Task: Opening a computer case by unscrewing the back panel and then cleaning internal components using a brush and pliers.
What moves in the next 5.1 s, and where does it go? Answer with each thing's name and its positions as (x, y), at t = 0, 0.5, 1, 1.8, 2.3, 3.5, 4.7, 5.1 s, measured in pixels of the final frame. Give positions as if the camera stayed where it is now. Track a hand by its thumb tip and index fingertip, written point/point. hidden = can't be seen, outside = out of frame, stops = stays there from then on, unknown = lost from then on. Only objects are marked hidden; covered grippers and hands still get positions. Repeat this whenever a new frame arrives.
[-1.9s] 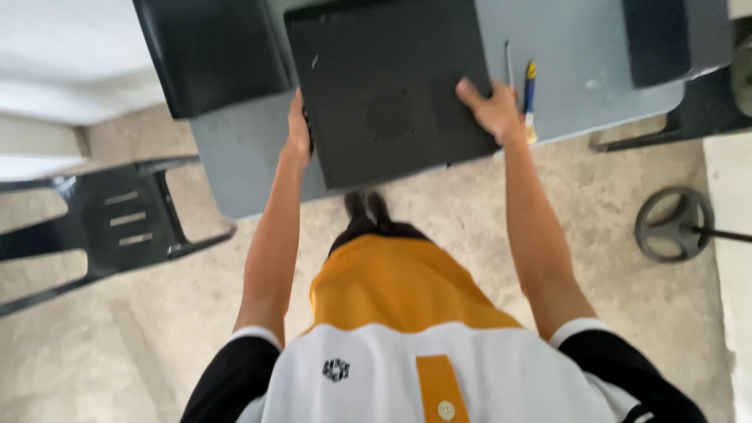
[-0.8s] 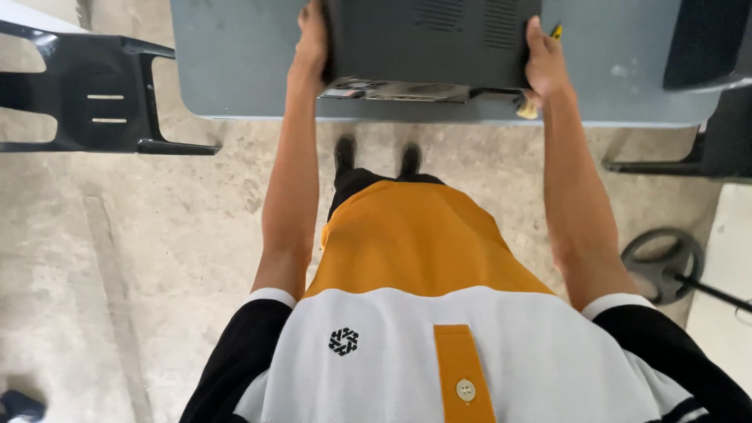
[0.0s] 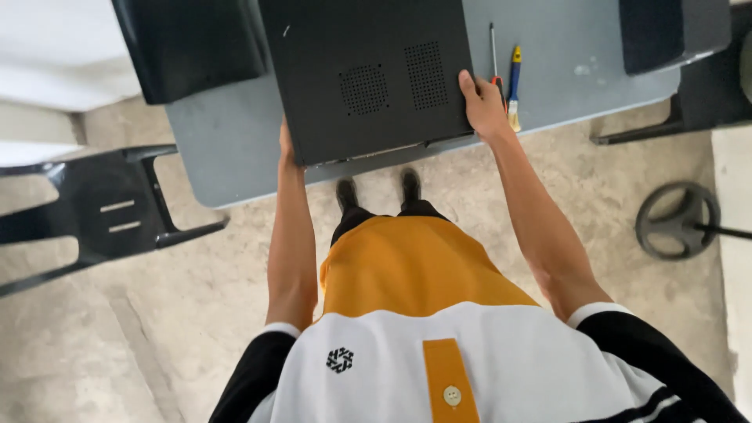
black computer case: (370, 65) (365, 62) (376, 73) (387, 64) (385, 40) (347, 11) (379, 95) (379, 95)
black vented side panel: (370, 65) (366, 67) (378, 80) (396, 67) (397, 44) (350, 19) (377, 86) (377, 86)
orange and black screwdriver: (496, 75) (496, 75) (496, 75) (496, 75) (496, 75) (496, 75) (485, 77) (421, 196)
left hand: (305, 106)/(307, 98) (300, 125)/(308, 119) (288, 88)/(295, 94) (307, 57)/(304, 54) (304, 41)/(307, 35) (252, 9)/(265, 4) (311, 183)/(321, 178) (379, 183)/(381, 175)
right hand: (462, 70)/(451, 88) (463, 92)/(456, 96) (450, 42)/(462, 49) (485, 30)/(508, 70) (486, 7)/(499, 36) outside/(422, 0) (482, 90)/(486, 96) (422, 210)/(416, 193)

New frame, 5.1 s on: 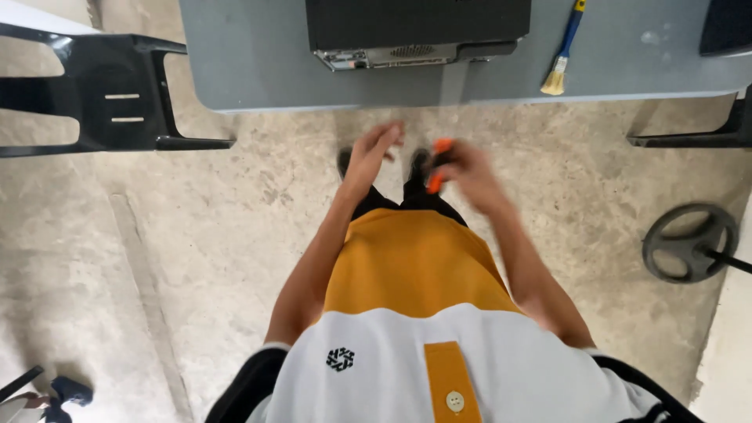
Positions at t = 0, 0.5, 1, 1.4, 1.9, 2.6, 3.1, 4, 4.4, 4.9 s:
orange and black screwdriver: (439, 155) (357, 140) (356, 133) (356, 133) (352, 134) (352, 133) (352, 136) (360, 133) (353, 139) (409, 167)
left hand: (396, 129)/(401, 122) (356, 87)/(367, 88) (355, 81)/(366, 80) (353, 81)/(362, 75) (351, 84)/(351, 87) (355, 77)/(353, 78) (360, 74)/(351, 72) (355, 72)/(348, 70) (344, 56)/(348, 64) (344, 71)/(353, 73)
right hand: (436, 171)/(434, 151) (352, 163)/(357, 145) (350, 157)/(356, 138) (344, 159)/(358, 139) (352, 121)/(346, 121) (337, 124)/(348, 121) (339, 122)/(347, 113) (339, 113)/(339, 112) (334, 121)/(340, 116) (404, 140)/(403, 144)

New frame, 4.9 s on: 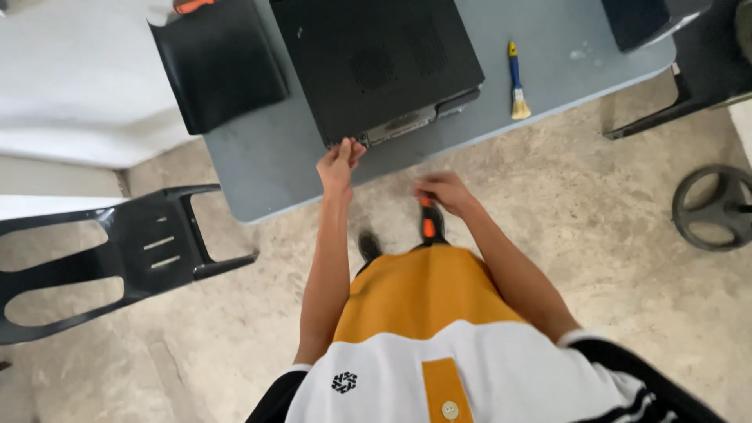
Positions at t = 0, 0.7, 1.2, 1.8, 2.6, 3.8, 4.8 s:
black vented side panel: (378, 52) (378, 52) (378, 52) (378, 52) (378, 52) (454, 23) outside
orange and black screwdriver: (427, 203) (482, 193) (520, 186) (490, 81) (487, 31) stops
left hand: (347, 141)/(355, 141) (364, 137)/(368, 139) (287, 137)/(296, 149) (265, 81)/(256, 80) (286, 66)/(283, 72) (356, 117)/(323, 137) (350, 118)/(352, 114)
right hand: (414, 181)/(414, 186) (471, 200)/(467, 208) (519, 161)/(512, 160) (477, 66)/(482, 78) outside (467, 61)/(496, 29) (479, 46)/(487, 28)

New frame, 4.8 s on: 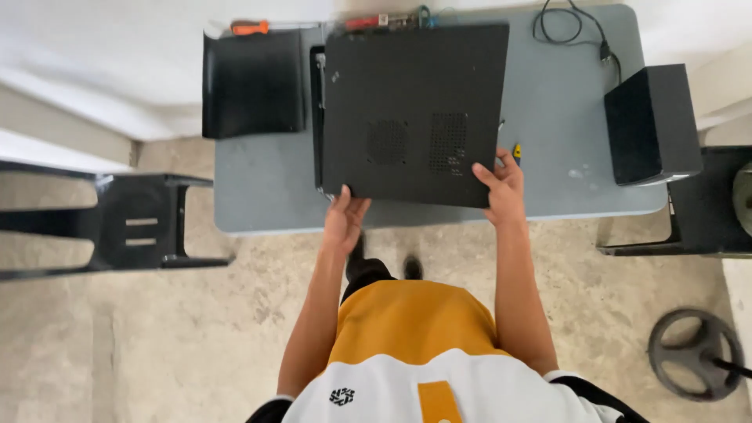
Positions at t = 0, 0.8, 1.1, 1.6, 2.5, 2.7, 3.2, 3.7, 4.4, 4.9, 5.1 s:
black vented side panel: (414, 115) (397, 123) (396, 135) (399, 144) (448, 100) (367, 124) (386, 137) (385, 127) (387, 137) (395, 137) (398, 136)
blue and yellow paintbrush: (517, 154) (517, 154) (517, 154) (517, 154) (517, 154) (517, 154) (517, 154) (517, 154) (523, 165) (365, 54) (375, 52)
left hand: (346, 183)/(350, 179) (348, 192)/(347, 199) (345, 195)/(339, 201) (347, 190)/(351, 194) (274, 53)/(355, 86) (256, 64)/(298, 50) (311, 120)/(300, 136) (319, 119)/(293, 127) (329, 114)/(313, 120) (375, 107)/(357, 84) (383, 103)/(365, 81)
right hand: (472, 161)/(483, 149) (469, 164)/(476, 150) (469, 160)/(476, 150) (470, 159)/(476, 148) (513, 152)/(549, 151) (514, 144)/(486, 142) (495, 126)/(475, 130) (506, 136)/(485, 111) (514, 181)/(527, 177) (346, 55)/(350, 53) (361, 58)/(359, 53)

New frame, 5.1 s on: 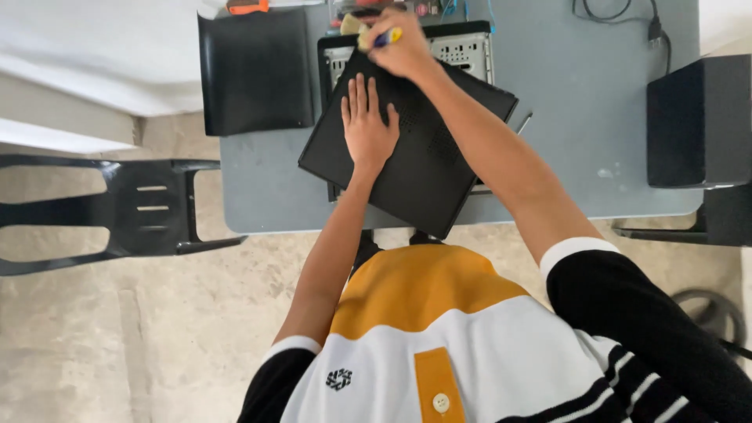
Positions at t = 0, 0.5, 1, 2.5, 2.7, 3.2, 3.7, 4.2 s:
black vented side panel: (408, 141) (409, 125) (409, 123) (398, 125) (406, 126) (404, 132) stops
blue and yellow paintbrush: (382, 39) (370, 57) (339, 95) (487, 90) (489, 147) (483, 165) (449, 215) (427, 181)
left hand: (391, 102)/(371, 76) (395, 97)/(377, 76) (400, 102)/(392, 80) (397, 103)/(386, 81) stops
right hand: (367, 49)/(365, 44) (349, 73)/(351, 73) (329, 109)/(327, 113) (474, 101)/(470, 99) (468, 172)/(464, 162) (474, 179)/(472, 174) (448, 241)/(443, 241) (407, 192)/(406, 195)

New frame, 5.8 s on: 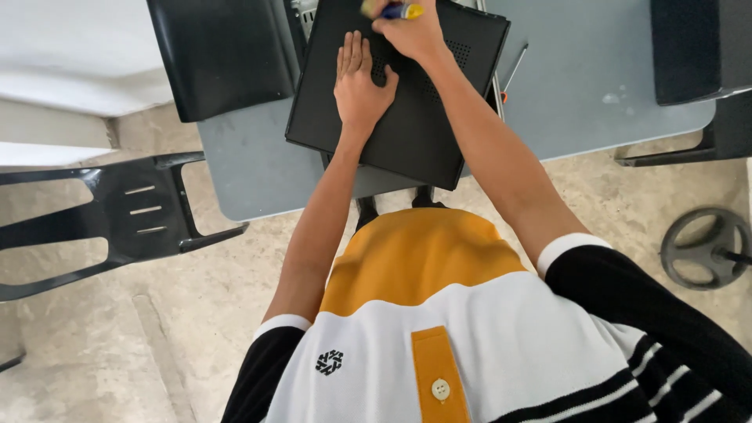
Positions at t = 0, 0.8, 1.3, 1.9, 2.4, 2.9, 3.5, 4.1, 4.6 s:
blue and yellow paintbrush: (394, 11) (543, 30) (554, 29) (553, 38) (554, 49) (556, 55) (561, 38) (550, 43) (552, 48)
left hand: (388, 63)/(366, 36) (496, 17)/outside (503, 16)/(515, 9) (493, 16)/(505, 12) (498, 20)/(504, 14) (504, 23)/(509, 22) (496, 24)/(519, 22) (510, 24)/(528, 15) (495, 21)/(515, 17)
right hand: (370, 20)/(380, 20) (535, 30)/(527, 33) (511, 37)/(539, 38) (506, 29)/(524, 35) (506, 31)/(523, 43) (521, 40)/(529, 50) (530, 34)/(546, 46) (529, 34)/(519, 30) (515, 33)/(518, 33)

